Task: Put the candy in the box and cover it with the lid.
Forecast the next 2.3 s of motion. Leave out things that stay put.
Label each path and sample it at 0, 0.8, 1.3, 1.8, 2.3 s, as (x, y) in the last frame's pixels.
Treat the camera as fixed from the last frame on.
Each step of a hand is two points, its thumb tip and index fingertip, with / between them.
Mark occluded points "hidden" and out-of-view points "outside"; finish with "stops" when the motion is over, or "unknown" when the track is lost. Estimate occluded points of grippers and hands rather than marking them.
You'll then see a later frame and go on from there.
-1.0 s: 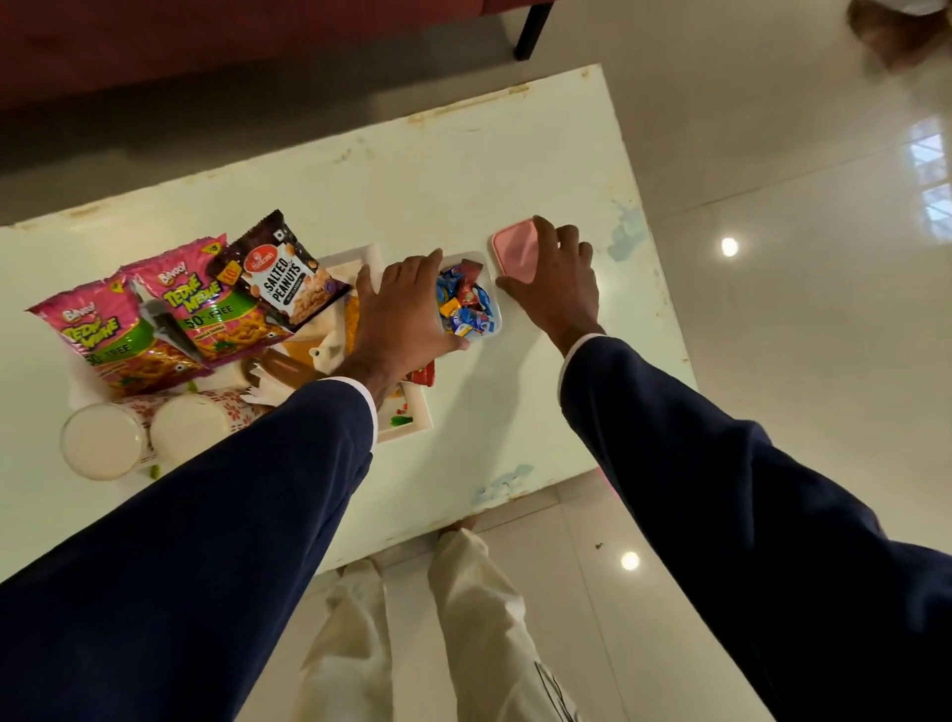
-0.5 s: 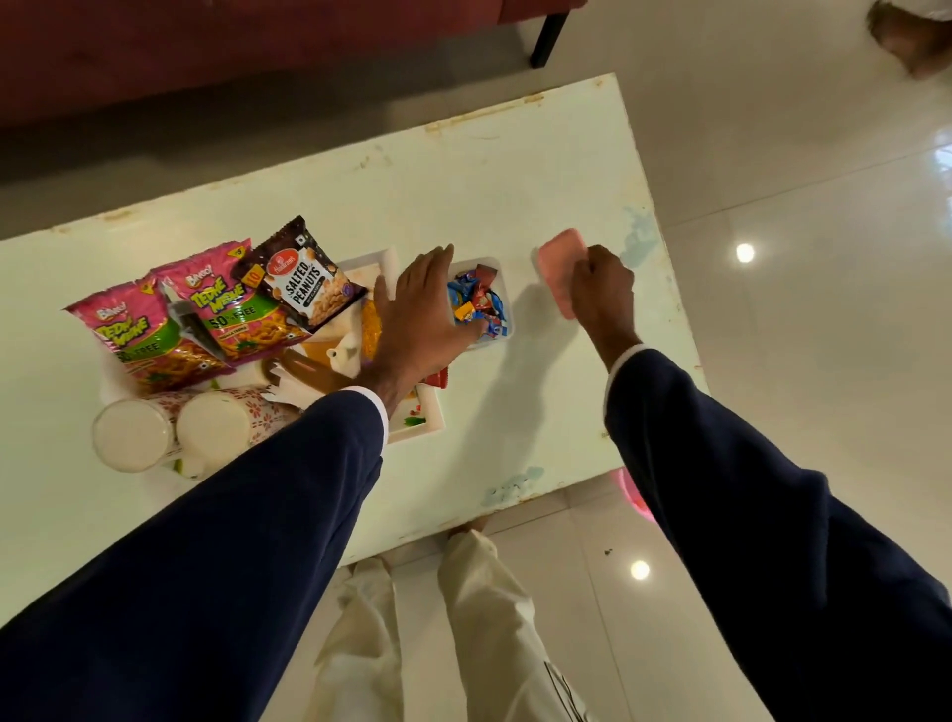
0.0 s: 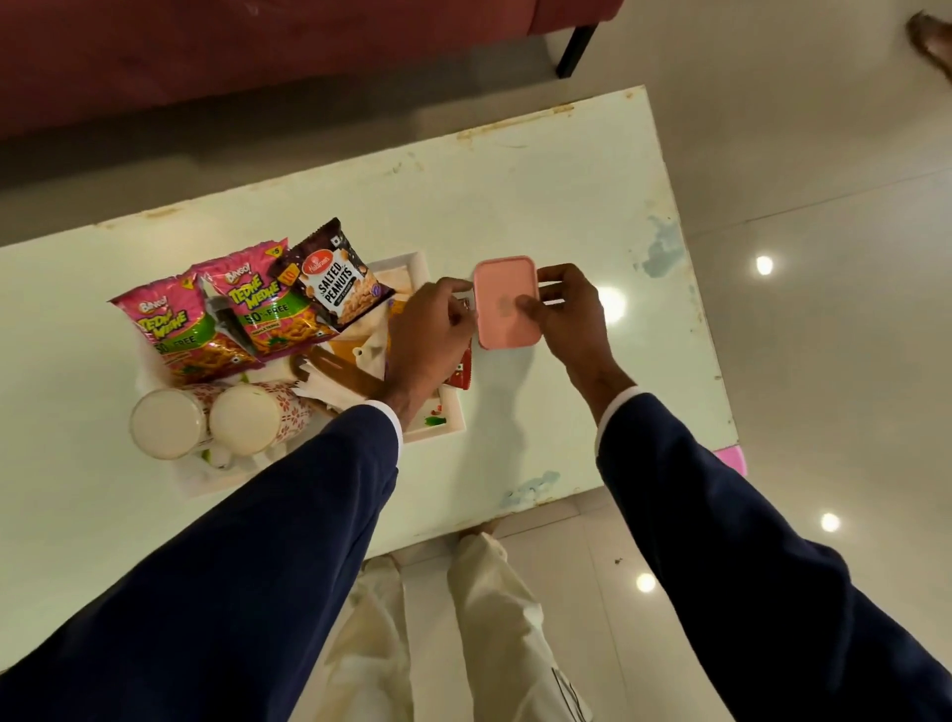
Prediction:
left hand: (473, 309)/(471, 288) (481, 300)/(462, 295) (478, 303)/(458, 297) (482, 303)/(486, 261) (480, 295)/(483, 251)
right hand: (521, 298)/(535, 282) (522, 299)/(522, 247) (511, 304)/(513, 258) (518, 294)/(529, 324) (509, 321)/(524, 318)

